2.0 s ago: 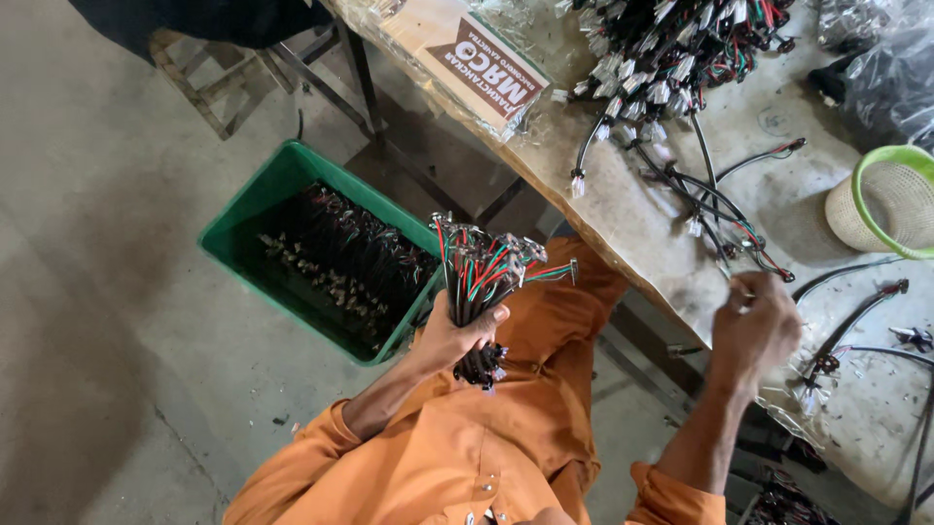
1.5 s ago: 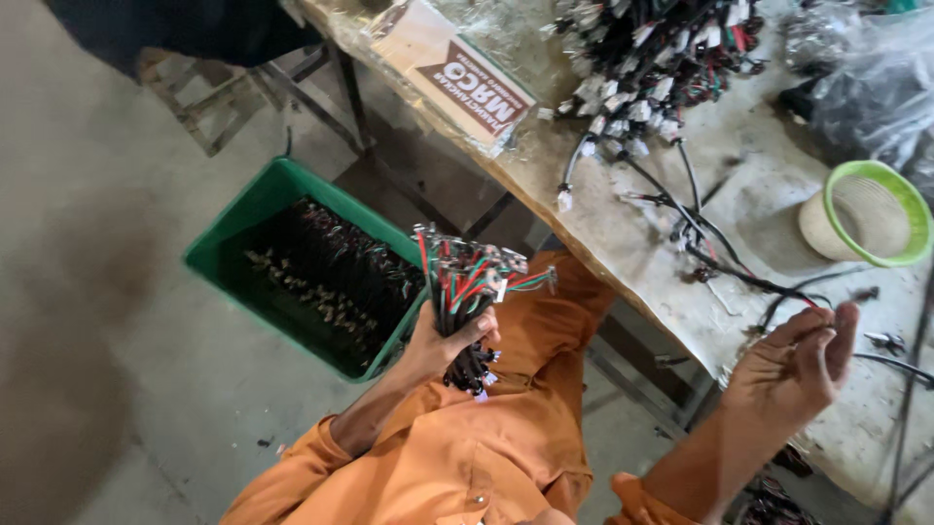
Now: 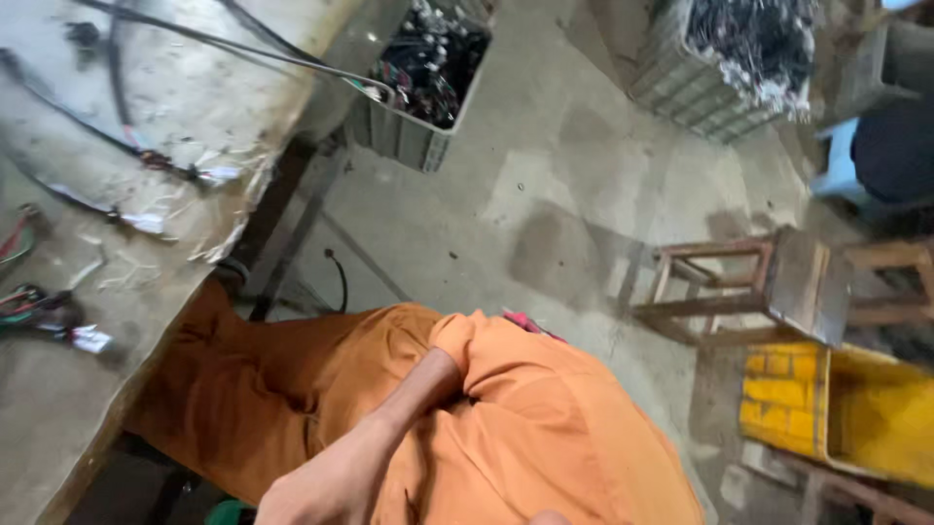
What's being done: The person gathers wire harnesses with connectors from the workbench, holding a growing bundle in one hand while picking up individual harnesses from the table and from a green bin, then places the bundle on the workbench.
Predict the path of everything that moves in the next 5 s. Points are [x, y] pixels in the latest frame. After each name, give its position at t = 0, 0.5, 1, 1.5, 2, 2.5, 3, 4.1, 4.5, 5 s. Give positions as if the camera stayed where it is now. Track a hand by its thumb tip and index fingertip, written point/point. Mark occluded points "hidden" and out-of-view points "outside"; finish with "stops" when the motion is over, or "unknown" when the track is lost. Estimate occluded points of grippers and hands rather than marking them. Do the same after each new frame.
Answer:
black wire harness: hidden hidden hidden hidden outside outside outside hidden hidden [223, 517]
left hand: [485, 334]/[484, 333] [477, 375]/[469, 361] [450, 388]/[446, 374] [322, 524]/outside outside outside outside outside [263, 521]/outside outside

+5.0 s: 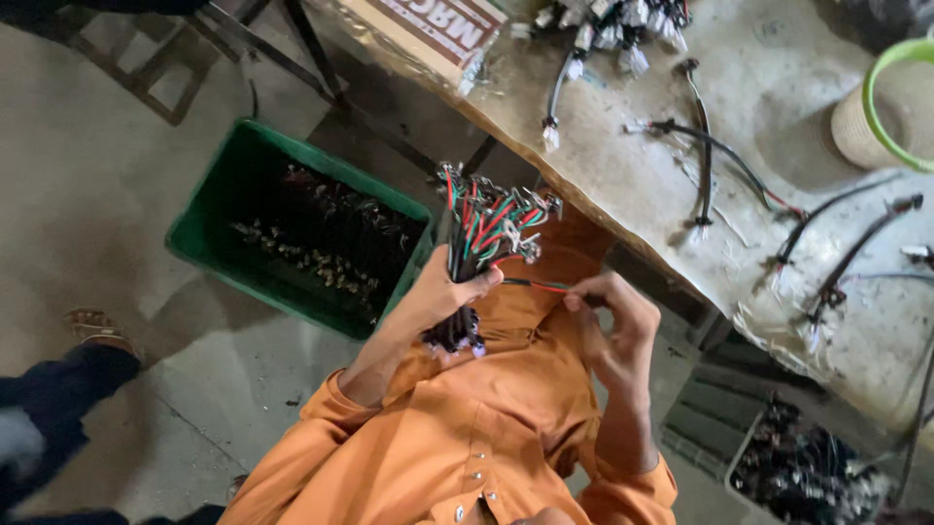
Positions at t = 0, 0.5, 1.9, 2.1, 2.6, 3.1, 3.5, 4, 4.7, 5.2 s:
large bundle of wire harnesses: [470, 255] [486, 261] [498, 274] [468, 266] [449, 262] [452, 264] [455, 269] [484, 305] [482, 276] [454, 259]
black wire harness: [522, 283] hidden [541, 301] hidden hidden hidden hidden hidden hidden hidden
black wire harness: [706, 157] [706, 157] [706, 157] [706, 157] [696, 187] [767, 228] [680, 291] hidden hidden [527, 292]
left hand: [500, 280]/[488, 277] [507, 290]/[506, 283] [508, 310]/[503, 299] [499, 296]/[491, 283] [486, 279]/[473, 272] [487, 282]/[477, 267] [484, 283]/[486, 260] [488, 355]/[505, 322] [507, 302]/[502, 288] [498, 287]/[482, 266]
right hand: [570, 296]/[579, 287] [541, 271]/[566, 250] [614, 305]/[614, 305] [648, 258]/[676, 229] [672, 278]/[686, 255] [853, 311]/[854, 303] [662, 366]/[664, 363] [565, 319]/[588, 277] [574, 327]/[582, 325] [593, 315]/[591, 295]

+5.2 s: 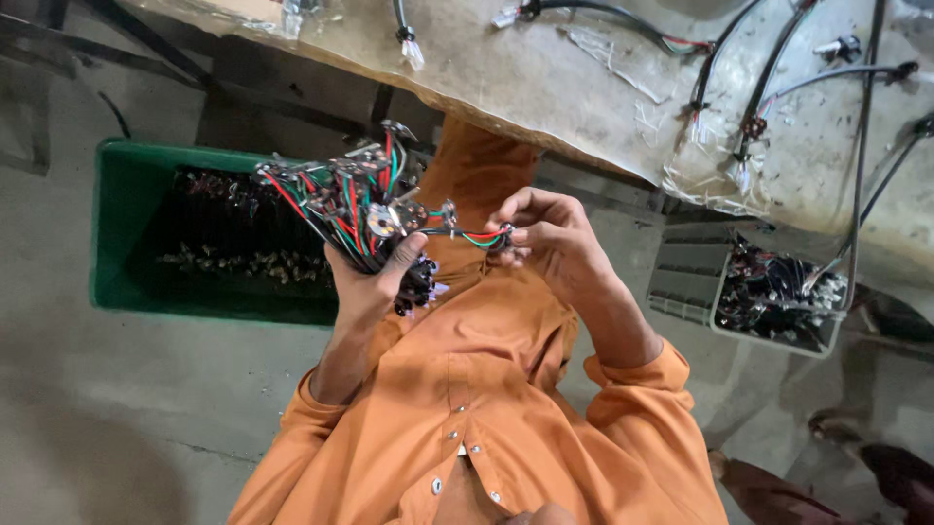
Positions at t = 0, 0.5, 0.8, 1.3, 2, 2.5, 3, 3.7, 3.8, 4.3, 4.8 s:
large bundle of wire harnesses: [362, 226] [345, 233] [347, 240] [346, 246] [346, 226] [367, 263] [425, 234] [168, 313] [146, 327] [215, 242] hidden
black wire harness: [445, 233] [447, 242] [461, 247] [455, 255] hidden hidden hidden hidden hidden hidden hidden
black wire harness: [620, 15] hidden hidden hidden [604, 8] [495, 153] [518, 240] hidden hidden hidden hidden
left hand: [419, 238]/[395, 221] [405, 253]/[348, 208] [410, 264]/[372, 223] [404, 273]/[360, 229] [380, 232]/[375, 234] [416, 304]/[376, 225] [453, 271]/[447, 256] [191, 288]/[178, 287] [169, 294]/[160, 301] [240, 231]/[211, 224] [267, 254]/[263, 261]
right hand: [518, 233]/[510, 213] [507, 255]/[511, 239] [531, 251]/[523, 211] [523, 268]/[513, 246] [682, 46]/[695, 21] [562, 207]/[558, 200] [538, 258]/[524, 231] [520, 245]/[522, 228] [505, 250]/[504, 231] [514, 230]/[518, 218] [507, 238]/[509, 219]

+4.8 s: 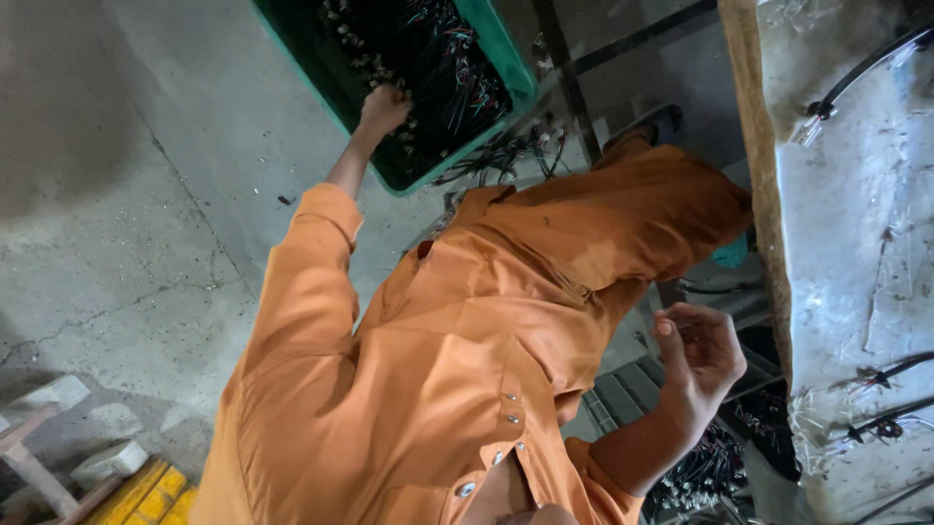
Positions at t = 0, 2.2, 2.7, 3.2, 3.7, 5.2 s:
right hand: [662, 319]/[680, 309] [830, 273]/[881, 303] [838, 285]/[879, 301] [836, 281]/[862, 293] [839, 284]/[865, 296] [814, 274]/[896, 294]

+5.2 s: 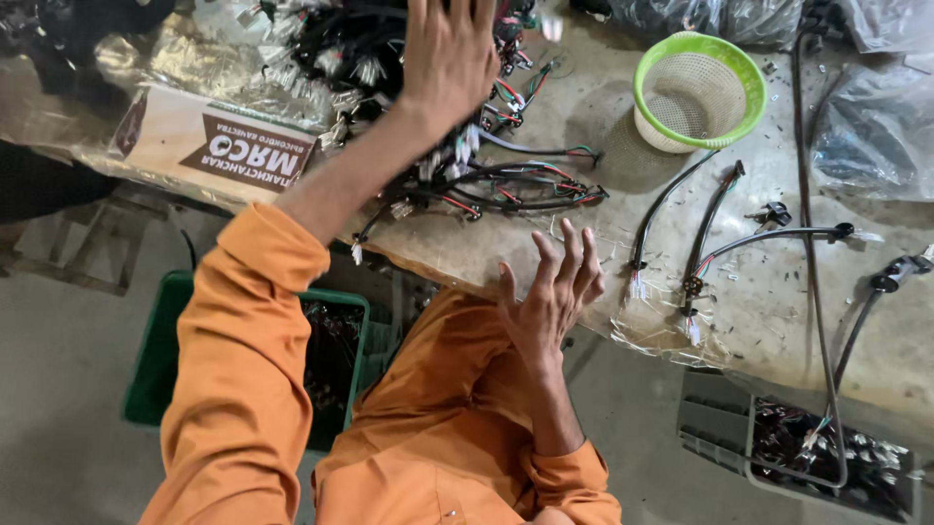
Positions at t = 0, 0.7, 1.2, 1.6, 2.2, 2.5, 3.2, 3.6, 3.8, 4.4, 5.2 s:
tangled heap of wire harnesses: hidden [455, 104] [461, 163] stops
small bundle of wire harnesses: hidden hidden hidden hidden [379, 323] [353, 326] [338, 338] [332, 337] [302, 329] [379, 365] [351, 351]
right hand: [505, 264]/[541, 232] [507, 264]/[534, 241] [511, 262]/[532, 244] [515, 262]/[536, 246] [440, 324]/[460, 273] [403, 321]/[407, 276] [400, 344]/[403, 318] [449, 317]/[447, 289] [509, 202]/[516, 162] [413, 396]/[418, 370] [508, 228]/[505, 221]

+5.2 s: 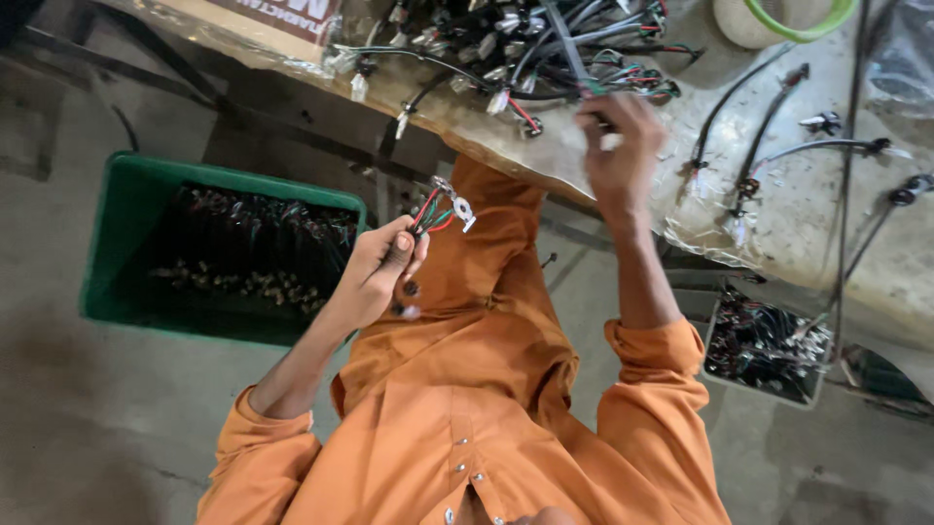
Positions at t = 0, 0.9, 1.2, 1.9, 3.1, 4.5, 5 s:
small bundle of wire harnesses: [412, 236] [421, 256] [388, 245] [351, 236] [382, 230] [434, 255] [435, 254]
black wire harness: [566, 47] [444, 274] hidden hidden hidden hidden hidden
black wire harness: hidden hidden hidden outside [669, 80] stops
left hand: [412, 230]/[418, 259] [422, 260]/[426, 265] [382, 247]/[401, 254] [343, 240]/[362, 253] [381, 224]/[396, 241] [433, 257]/[442, 258] [422, 264]/[433, 278]
right hand: [583, 111]/[585, 102] [499, 280]/[486, 272] [637, 9]/outside outside [545, 230]/[531, 207] [465, 256]/[450, 202] [473, 200]/[464, 192]

